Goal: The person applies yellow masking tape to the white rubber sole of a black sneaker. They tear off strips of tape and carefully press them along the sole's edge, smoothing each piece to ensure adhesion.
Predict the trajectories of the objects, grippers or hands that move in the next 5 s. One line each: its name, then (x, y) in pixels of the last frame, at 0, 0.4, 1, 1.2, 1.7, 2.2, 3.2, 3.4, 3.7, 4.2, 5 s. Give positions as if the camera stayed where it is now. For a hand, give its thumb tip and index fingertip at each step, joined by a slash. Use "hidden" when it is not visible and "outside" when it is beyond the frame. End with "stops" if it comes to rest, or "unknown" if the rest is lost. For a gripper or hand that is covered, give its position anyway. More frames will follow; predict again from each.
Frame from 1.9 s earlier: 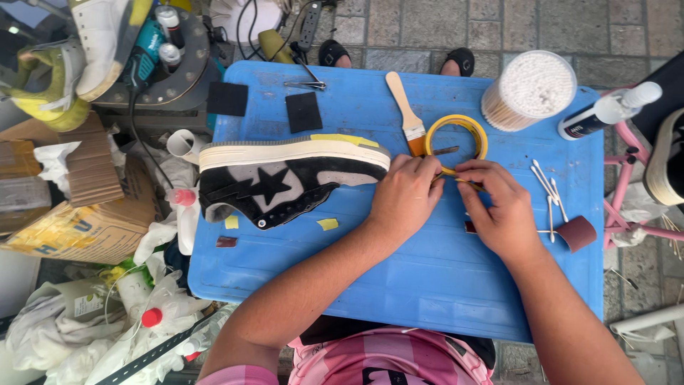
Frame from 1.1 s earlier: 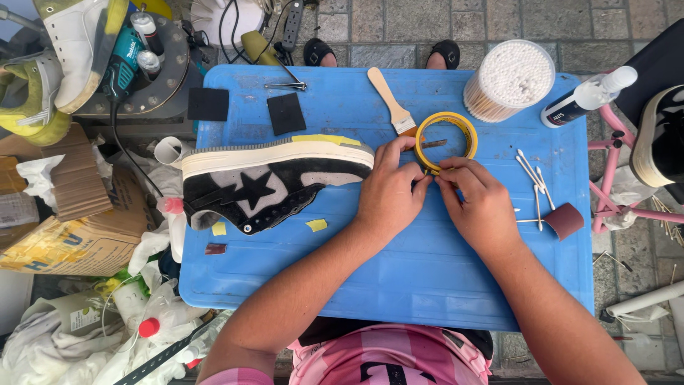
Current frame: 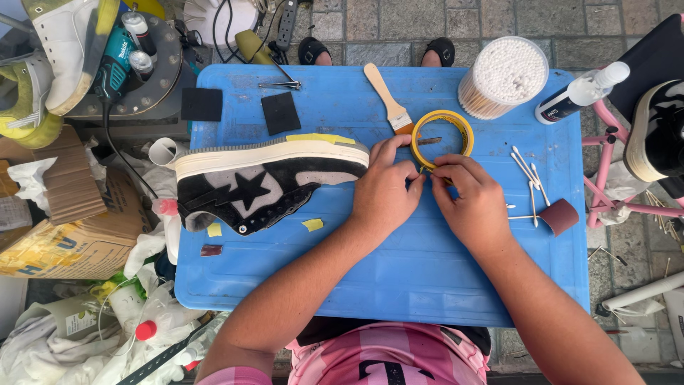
torn scrap of yellow tape: hidden hidden hidden hidden hidden hidden (454, 177) (453, 176) (451, 176) (449, 176) (433, 171)

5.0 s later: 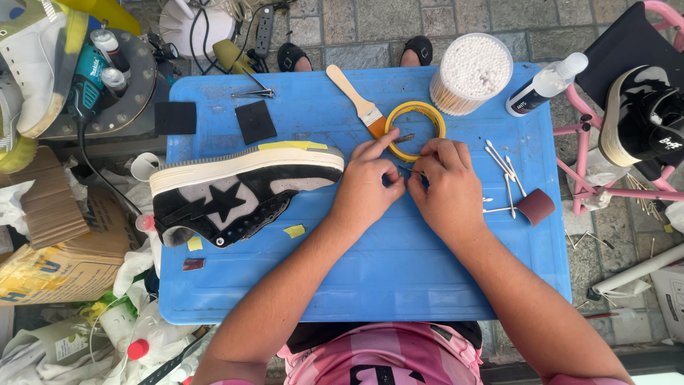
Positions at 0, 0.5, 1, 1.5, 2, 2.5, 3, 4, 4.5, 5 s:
yellow masking tape roll: (415, 132) (410, 134) (411, 135) (422, 142) (421, 147) (420, 142) (422, 145) (421, 144) (421, 144) (419, 135)
torn scrap of yellow tape: (408, 170) (433, 213) (461, 263) (493, 320) (493, 320) hidden hidden hidden hidden hidden
left hand: (401, 182)/(390, 184) (384, 192)/(370, 185) (390, 190)/(388, 183) (407, 168)/(397, 148) (404, 177)/(400, 172) (407, 188)/(401, 183) stops
right hand: (415, 177)/(419, 172) (444, 163)/(449, 158) (422, 171)/(423, 154) (418, 174)/(425, 157) (417, 184)/(418, 165) (427, 182)/(433, 155) (426, 180)/(429, 169) (418, 187)/(419, 178) stops

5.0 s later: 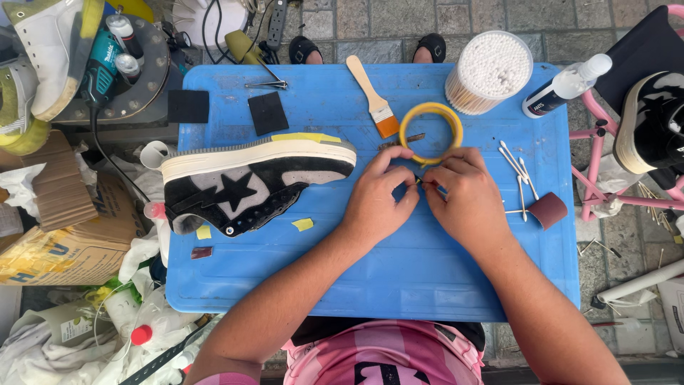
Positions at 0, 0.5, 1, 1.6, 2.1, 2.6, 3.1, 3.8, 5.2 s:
black sneaker with star and white sole: (254, 181) (254, 181) (254, 181) (283, 188) stops
small piece of yellow tape: (419, 180) (396, 188) (377, 156) (375, 170) (364, 169) stops
left hand: (414, 188)/(409, 184) (390, 192)/(380, 187) (368, 155)/(357, 144) (361, 211)/(353, 163) (363, 214)/(356, 161) (363, 214)/(356, 161) (365, 216)/(356, 160) (363, 217)/(356, 160) (361, 175)/(354, 162)
right hand: (428, 187)/(428, 180) (429, 194)/(427, 171) (390, 163)/(383, 140) (388, 174)/(381, 162) (378, 172)/(373, 164) (374, 172)/(371, 163) (375, 171)/(372, 164) (373, 171)/(373, 162) (378, 170)/(368, 158)

